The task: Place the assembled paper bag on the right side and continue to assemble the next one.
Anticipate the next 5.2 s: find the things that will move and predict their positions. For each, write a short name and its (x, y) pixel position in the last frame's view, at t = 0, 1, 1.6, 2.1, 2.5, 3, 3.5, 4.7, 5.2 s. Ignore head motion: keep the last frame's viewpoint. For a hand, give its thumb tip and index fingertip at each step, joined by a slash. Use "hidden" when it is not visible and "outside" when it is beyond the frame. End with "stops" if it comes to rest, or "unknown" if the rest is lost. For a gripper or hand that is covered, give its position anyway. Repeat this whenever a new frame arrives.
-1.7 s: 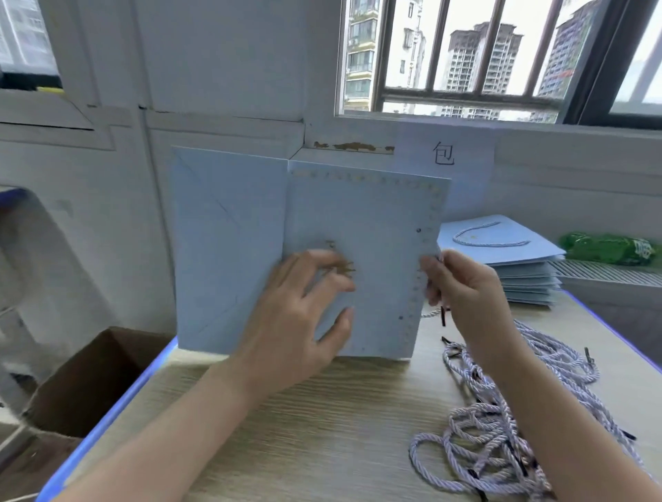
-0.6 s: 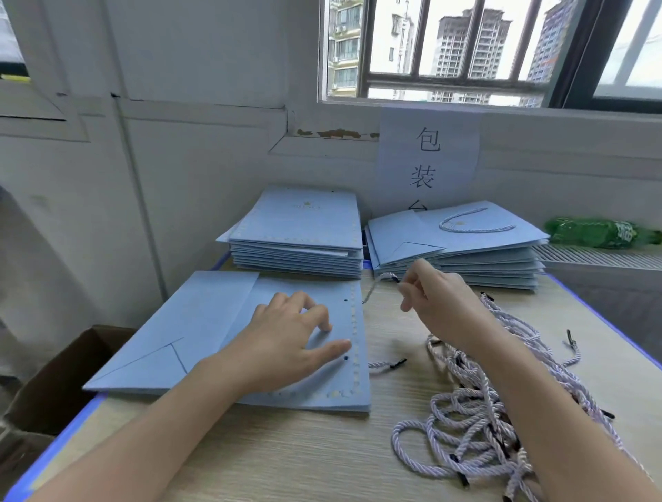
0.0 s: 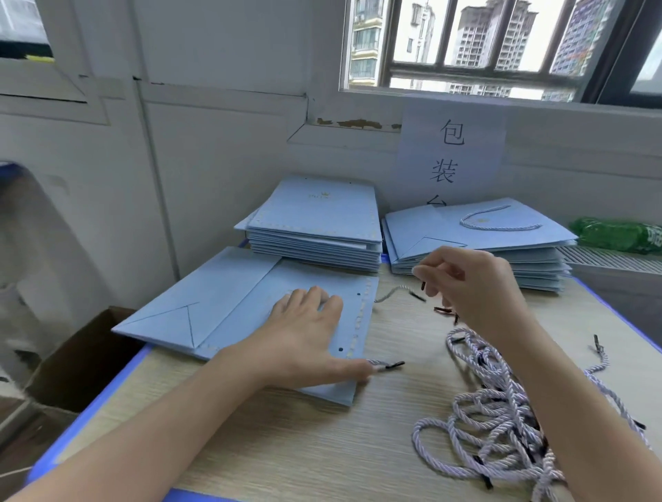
light blue paper bag: (259, 316) (258, 319) (256, 311) (255, 309) (259, 311) (255, 312) (251, 319) (256, 335) (254, 329)
twisted rope handle with black tips: (447, 308) (371, 336) (381, 316) (353, 317) (364, 322) (361, 312) (353, 317) (351, 329) (343, 284)
left hand: (374, 364)/(339, 324) (369, 369)/(338, 336) (353, 315)/(328, 327) (350, 318)/(328, 329) (351, 341)/(362, 313) (326, 307)/(348, 302) (355, 330)/(344, 300) (368, 346)/(354, 336) (347, 298)/(323, 321)
right hand: (413, 269)/(416, 278) (335, 337)/(328, 341) (380, 297)/(367, 304) (332, 334)/(339, 346) (385, 321)/(396, 329) (405, 315)/(399, 314) (399, 323)/(389, 324) (362, 314)/(361, 319) (355, 303)/(353, 299)

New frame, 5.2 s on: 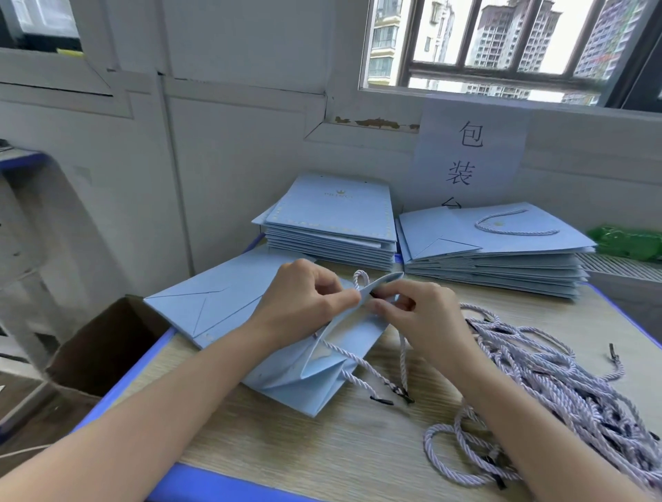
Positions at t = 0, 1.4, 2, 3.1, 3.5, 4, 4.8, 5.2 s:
light blue paper bag: (271, 321) (270, 297) (381, 229) (413, 247) (432, 246) (339, 326) (336, 397) (331, 401)
twisted rope handle with black tips: (359, 282) (368, 286) (304, 93) (363, 175) (352, 227) (340, 286) (332, 364) (337, 362)
left hand: (363, 295)/(339, 316) (368, 275)/(360, 282) (272, 71)/(271, 85) (339, 150)/(330, 165) (456, 151)/(484, 143) (295, 193)/(272, 180) (326, 278)/(318, 259) (321, 286)/(300, 260)
right hand: (370, 300)/(368, 296) (365, 300)/(375, 322) (491, 104)/(493, 110) (487, 174)/(489, 197) (477, 88)/(461, 139) (421, 203)/(428, 201) (344, 275)/(333, 256) (339, 283)/(335, 262)

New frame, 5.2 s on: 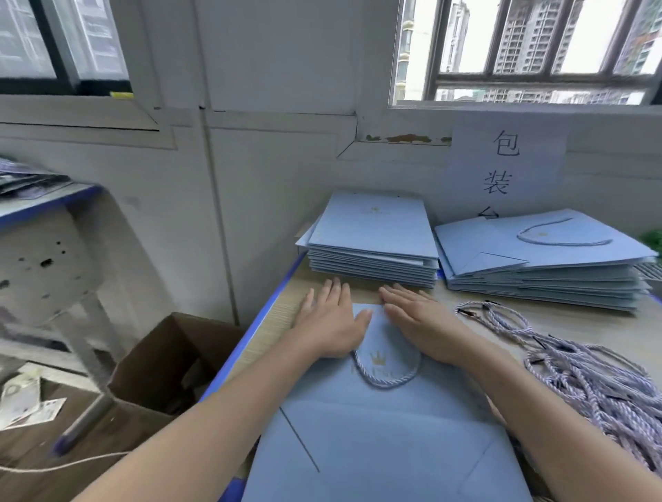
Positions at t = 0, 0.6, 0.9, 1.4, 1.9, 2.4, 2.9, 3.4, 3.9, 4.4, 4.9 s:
light blue paper bag: (381, 419) (375, 419) (388, 434) (435, 323) (514, 253) (544, 235) (529, 239) stops
light blue paper bag: (373, 224) (373, 224) (373, 224) (373, 224) (373, 218) (361, 231) (368, 261) (339, 323) (333, 330) (336, 327) (330, 331)
twisted rope handle with black tips: (387, 382) (382, 392) (395, 415) (459, 298) (561, 253) (540, 239) stops
twisted rope handle with black tips: hidden hidden hidden hidden (471, 314) (471, 314) (471, 314) (473, 320) (470, 316) (462, 314) (415, 343)
left hand: (366, 306)/(342, 279) (373, 303)/(364, 299) (398, 310)/(384, 311) (480, 202)/(473, 197) (438, 247)/(418, 225) (436, 241)/(407, 225) (428, 315)/(413, 271) (431, 327)/(406, 279) (403, 358)/(424, 323) (453, 396)/(407, 324) (452, 395)/(409, 332)
right hand: (385, 302)/(378, 281) (400, 305)/(406, 305) (405, 299)/(416, 315) (492, 219)/(511, 213) (477, 259)/(478, 250) (486, 255)/(485, 255) (479, 290)/(470, 291) (471, 335)/(470, 330) (472, 323)/(464, 320) (468, 321)/(469, 323) (418, 354)/(425, 358)

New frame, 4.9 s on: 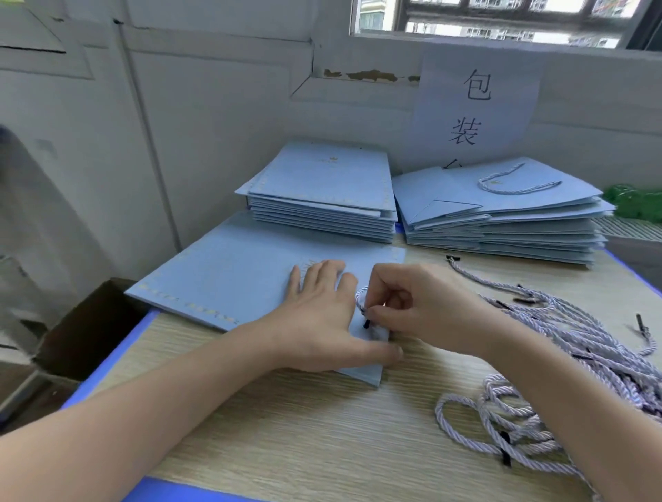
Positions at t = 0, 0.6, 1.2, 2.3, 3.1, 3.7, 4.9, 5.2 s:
light blue paper bag: (269, 290) (266, 287) (260, 279) (256, 298) (261, 310) (260, 314) (268, 298) (272, 297)
twisted rope handle with black tips: (364, 300) (362, 303) (386, 266) (355, 295) (364, 288) (359, 289) (354, 284) (369, 300)
left hand: (401, 355)/(361, 290) (395, 323)/(368, 291) (370, 291)/(345, 311) (348, 284)/(349, 287) (391, 334)/(373, 277) (391, 333)/(373, 286) (379, 288)/(365, 284) (399, 326)/(377, 294)
right hand: (368, 313)/(373, 316) (379, 300)/(357, 320) (354, 303)/(370, 321) (432, 297)/(412, 290) (401, 295)/(403, 294) (369, 297)/(382, 297) (394, 288)/(411, 299) (439, 264)/(460, 278)

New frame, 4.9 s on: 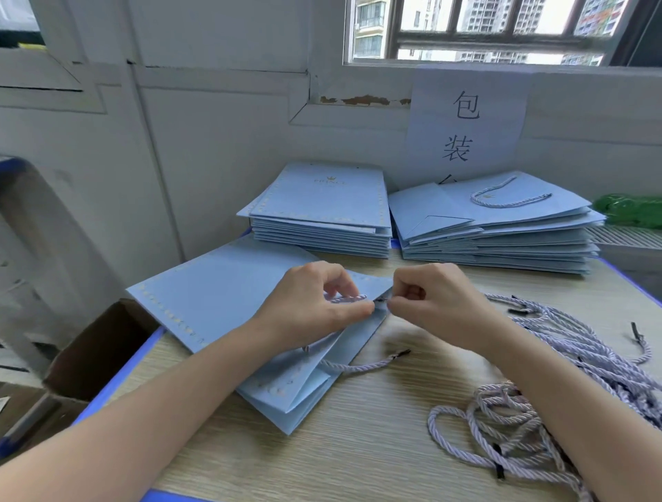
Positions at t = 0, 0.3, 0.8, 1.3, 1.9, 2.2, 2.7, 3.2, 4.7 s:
light blue paper bag: (264, 316) (267, 314) (273, 313) (308, 296) (289, 255) (274, 325) (277, 325) (266, 314) (266, 314)
twisted rope handle with black tips: (346, 300) (363, 316) (360, 337) (420, 299) (479, 232) (430, 286) (390, 376) stops
twisted rope handle with black tips: hidden hidden hidden hidden hidden hidden (463, 313) (451, 314) (366, 326)
left hand: (373, 303)/(360, 299) (391, 340)/(372, 309) (366, 409)/(394, 303) (397, 342)/(367, 313) (367, 273)/(364, 257) (388, 343)/(389, 304) (393, 353)/(391, 308) (402, 374)/(371, 305) (395, 352)/(374, 319)
right hand: (389, 303)/(404, 313) (432, 278)/(452, 292) (405, 308)/(364, 308) (436, 307)/(389, 288) (398, 253)/(388, 245) (427, 282)/(416, 283) (446, 298)/(445, 299) (408, 291)/(398, 282) (361, 323)/(343, 329)

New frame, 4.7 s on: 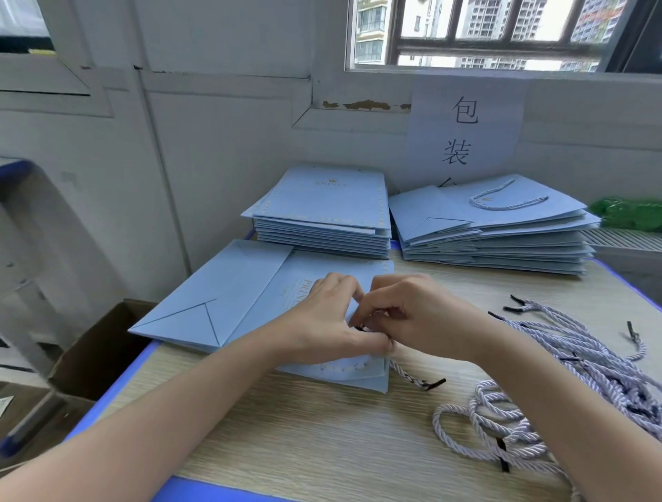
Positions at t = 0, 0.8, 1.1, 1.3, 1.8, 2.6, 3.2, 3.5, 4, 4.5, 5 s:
light blue paper bag: (271, 311) (269, 304) (268, 303) (268, 305) (264, 304) (261, 324) (267, 333) (267, 334) (267, 329) (269, 319) (266, 327)
twisted rope handle with black tips: (367, 323) (375, 291) (372, 297) (370, 298) (397, 322) (370, 312) (370, 301) (365, 301) (383, 304) (356, 348) (334, 322)
left hand: (395, 347)/(375, 317) (371, 300)/(353, 318) (371, 311)/(367, 304) (375, 311)/(379, 287) (374, 309)/(363, 295) (387, 327)/(370, 295) (400, 357)/(381, 310) (393, 346)/(373, 313) (380, 308)/(360, 319) (360, 283)/(344, 307) (356, 292)/(346, 301)
right hand: (363, 320)/(345, 326) (370, 311)/(369, 329) (359, 326)/(364, 339) (364, 320)/(378, 330) (419, 293)/(430, 315) (407, 301)/(406, 302) (373, 302)/(373, 303) (367, 304)/(374, 305) (395, 284)/(378, 299) (398, 277)/(388, 265) (408, 297)/(427, 306)

